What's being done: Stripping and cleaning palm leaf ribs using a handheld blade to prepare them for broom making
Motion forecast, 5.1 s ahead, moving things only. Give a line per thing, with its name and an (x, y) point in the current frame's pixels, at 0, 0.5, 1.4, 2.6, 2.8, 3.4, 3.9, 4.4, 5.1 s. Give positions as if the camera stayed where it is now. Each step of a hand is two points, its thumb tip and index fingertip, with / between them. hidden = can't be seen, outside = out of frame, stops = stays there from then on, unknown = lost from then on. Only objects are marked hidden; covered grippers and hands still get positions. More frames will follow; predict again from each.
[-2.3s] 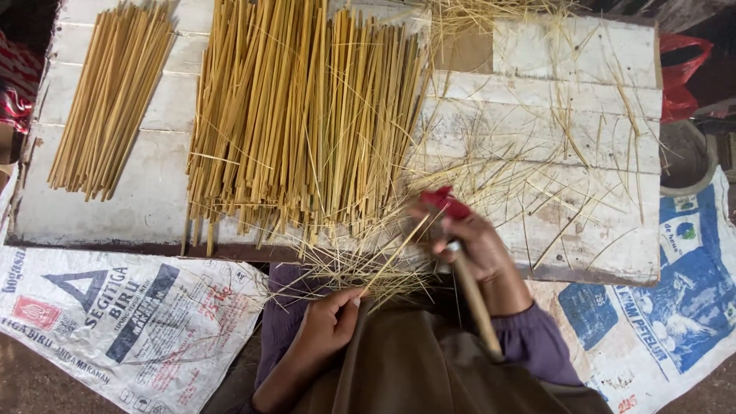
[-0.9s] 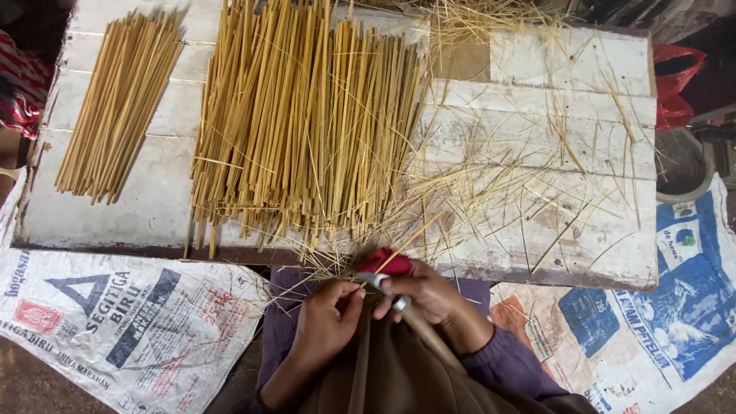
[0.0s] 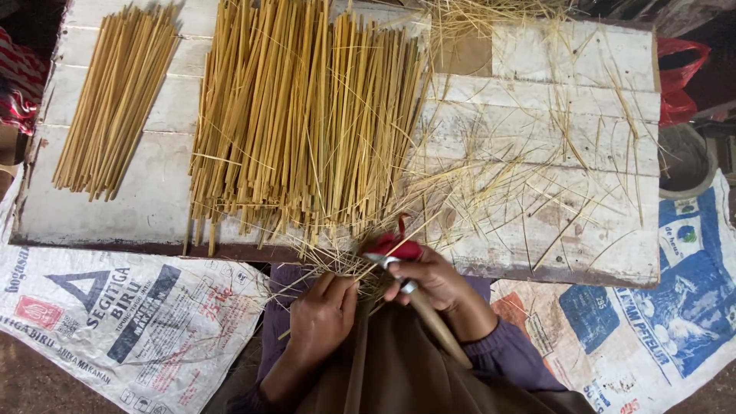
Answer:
knife with wooden handle: (420, 305) (423, 304) (422, 305) (411, 324) (456, 290) (448, 291) (407, 310) (481, 266) (472, 269)
thin palm leaf rib: (366, 271) (356, 286) (321, 314) (392, 256) (411, 246) (407, 247) (397, 244) (406, 247) (398, 247)
left hand: (353, 282)/(351, 289) (358, 290)/(362, 286) (358, 289)/(357, 292) (365, 293)/(371, 291) (351, 308)/(354, 305) (352, 299)/(355, 297) (356, 282)/(360, 278) (333, 310)/(335, 303) (324, 311)/(325, 305)
right hand: (389, 270)/(374, 249) (393, 269)/(375, 243) (392, 272)/(376, 245) (374, 286)/(366, 280) (427, 241)/(413, 223) (419, 249)/(402, 227) (372, 276)/(366, 268) (466, 207)/(455, 200) (451, 218)/(436, 201)

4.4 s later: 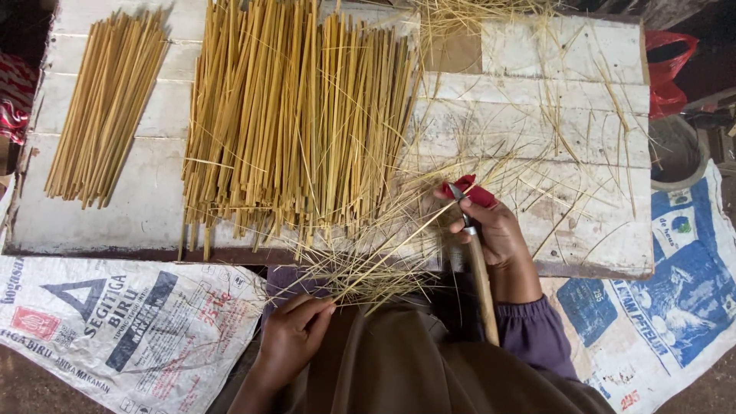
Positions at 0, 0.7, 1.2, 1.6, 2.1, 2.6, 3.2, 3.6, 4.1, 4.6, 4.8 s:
knife with wooden handle: (477, 260) (469, 264) (442, 277) (439, 285) (459, 268) (453, 248) (455, 255) (455, 269) (455, 279) (463, 287) (462, 292)
thin palm leaf rib: (403, 244) (394, 244) (341, 296) (344, 296) (343, 299) (347, 258) hidden hidden hidden hidden hidden
thin palm leaf rib: hidden hidden hidden hidden hidden hidden hidden hidden hidden (331, 214) (344, 206)
left hand: (332, 309)/(334, 301) (323, 310)/(323, 303) (353, 287)/(358, 281) (356, 290)/(360, 290) (349, 297)/(352, 301) (280, 312)/(287, 315) (96, 171)/(89, 165) (111, 157)/(69, 141) (302, 181)/(285, 173) (343, 262)/(343, 235) (352, 290)/(361, 287)
right hand: (461, 203)/(450, 195) (447, 213)/(431, 197) (414, 230)/(399, 211) (412, 237)/(399, 222) (439, 220)/(434, 216) (430, 193)/(416, 180) (436, 205)/(424, 193) (436, 219)/(425, 208) (435, 232)/(425, 221) (446, 246)/(435, 227) (447, 250)/(429, 226)

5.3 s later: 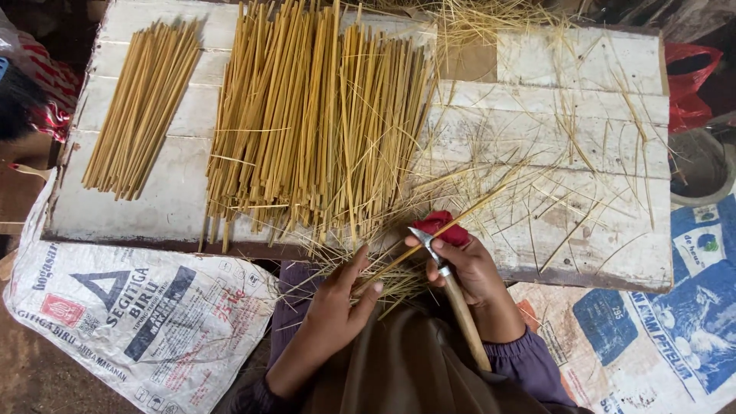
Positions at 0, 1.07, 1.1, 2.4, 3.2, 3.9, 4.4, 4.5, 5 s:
knife with wooden handle: (453, 293) (539, 297) (546, 298) (557, 288) (476, 289) (434, 290) (424, 305) (447, 292) (465, 283)
thin palm leaf rib: (443, 230) (525, 241) (535, 241) (550, 233) (451, 226) (428, 223) (427, 227) (424, 228) (419, 239)
bunch of thin palm shavings: (385, 274) (437, 272) (441, 268) outside stops
left hand: (379, 288)/(364, 242) (425, 287)/(414, 278) (430, 281)/(416, 274) (483, 83)/(474, 63) (394, 269)/(399, 260) (381, 271)/(387, 264) (380, 278)/(386, 275) (375, 278)/(381, 274) (372, 288)/(379, 281)
right hand: (432, 242)/(419, 227) (542, 244)/(536, 230) (551, 244)/(545, 229) (564, 237)/(557, 225) (455, 232)/(437, 217) (414, 252)/(399, 237) (394, 272)/(377, 258) (415, 248)/(403, 222) (436, 229)/(420, 207)

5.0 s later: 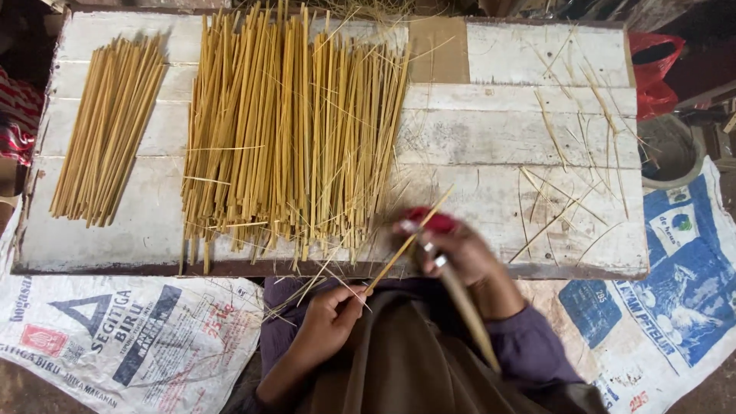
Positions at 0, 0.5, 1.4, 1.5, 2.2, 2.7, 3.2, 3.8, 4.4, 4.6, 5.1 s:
knife with wooden handle: (453, 287) (468, 288) (439, 299) (486, 272) (451, 291) (412, 307) (416, 301) (446, 285) (479, 285) (495, 276) (452, 293)
thin palm leaf rib: (406, 245) (407, 256) (408, 243) (412, 249) (410, 241) (407, 238) (382, 254) (346, 298) (362, 306) (323, 244) (345, 267)
left hand: (362, 298)/(369, 291) (361, 307)/(374, 309) (362, 293)/(366, 288) (359, 300)/(362, 294) (362, 291)/(366, 286) (362, 284)/(366, 278) (358, 281)/(360, 271) (361, 285)/(363, 286) (381, 297)/(380, 306) (317, 254)/(345, 237) (365, 259)/(375, 249)
right hand: (421, 236)/(404, 214) (440, 238)/(415, 212) (406, 259)/(391, 241) (460, 214)/(442, 200) (421, 244)/(415, 198) (381, 276)/(366, 258) (383, 264)/(368, 235) (417, 235)/(403, 211) (461, 232)/(446, 194) (485, 216)/(475, 193) (435, 241)/(421, 235)

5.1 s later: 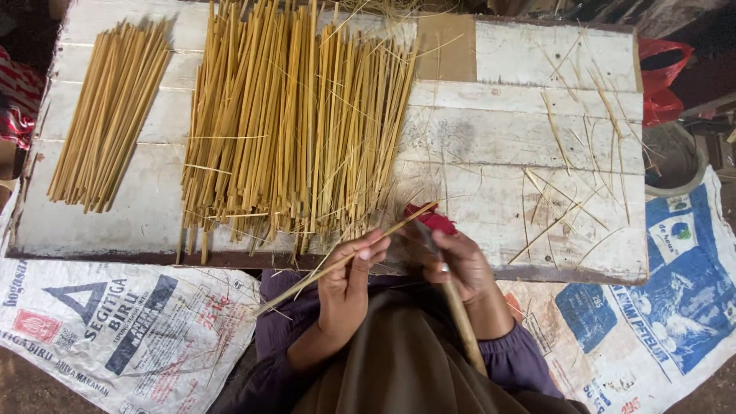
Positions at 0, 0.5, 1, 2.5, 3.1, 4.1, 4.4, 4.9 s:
knife with wooden handle: (451, 291) (458, 296) (481, 288) (474, 269) (425, 302) (425, 300) (421, 297) (415, 304)
thin palm leaf rib: (345, 260) (376, 261) (377, 271) (381, 279) (382, 271) (357, 282) (365, 271) (358, 285)
left hand: (366, 253)/(377, 243) (372, 284)/(367, 253) (359, 293)/(362, 274) (361, 306)/(369, 292) (361, 297)/(363, 292) (355, 285)/(356, 288) (355, 283)/(352, 289) (361, 287)/(368, 276)
right hand: (436, 239)/(422, 232) (435, 238)/(423, 229) (454, 224)/(443, 191) (451, 207)/(437, 197) (398, 271)/(381, 230) (396, 261)/(383, 241) (395, 259)/(383, 246) (387, 268)/(373, 257)

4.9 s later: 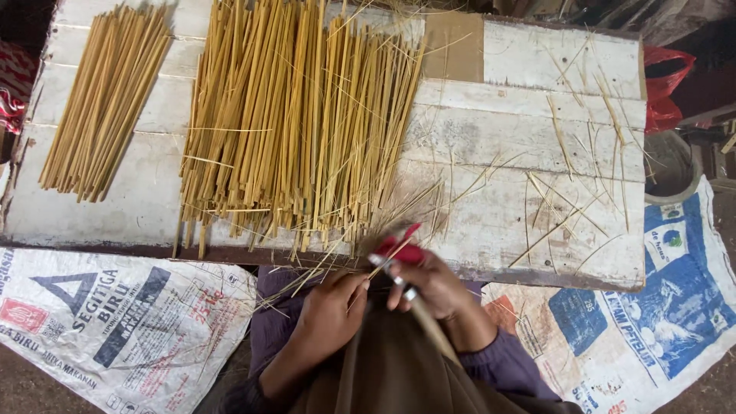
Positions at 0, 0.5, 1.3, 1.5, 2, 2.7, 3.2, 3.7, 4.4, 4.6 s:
knife with wooden handle: (416, 306) (437, 299) (446, 304) (472, 293) (479, 278) (485, 272) (495, 276) (462, 284) (441, 290) (492, 275)
thin palm leaf rib: (359, 286) (346, 295) (369, 263) (424, 239) (412, 244) (405, 252) (386, 238) (409, 242) (394, 244) (383, 258)
left hand: (363, 288)/(369, 277) (360, 287)/(361, 285) (370, 274)/(375, 264) (355, 294)/(360, 275) (347, 300)/(349, 302) (331, 311)/(334, 308) (336, 289)/(340, 286) (348, 296)/(352, 297) (343, 284)/(346, 282) (326, 297)/(328, 292)
right hand: (389, 270)/(375, 258) (409, 250)/(395, 228) (437, 237)/(401, 226) (456, 232)/(441, 217) (457, 221)/(440, 201) (465, 218)/(448, 201) (483, 210)/(463, 189) (435, 234)/(415, 209) (412, 245)/(399, 222) (473, 208)/(462, 193)

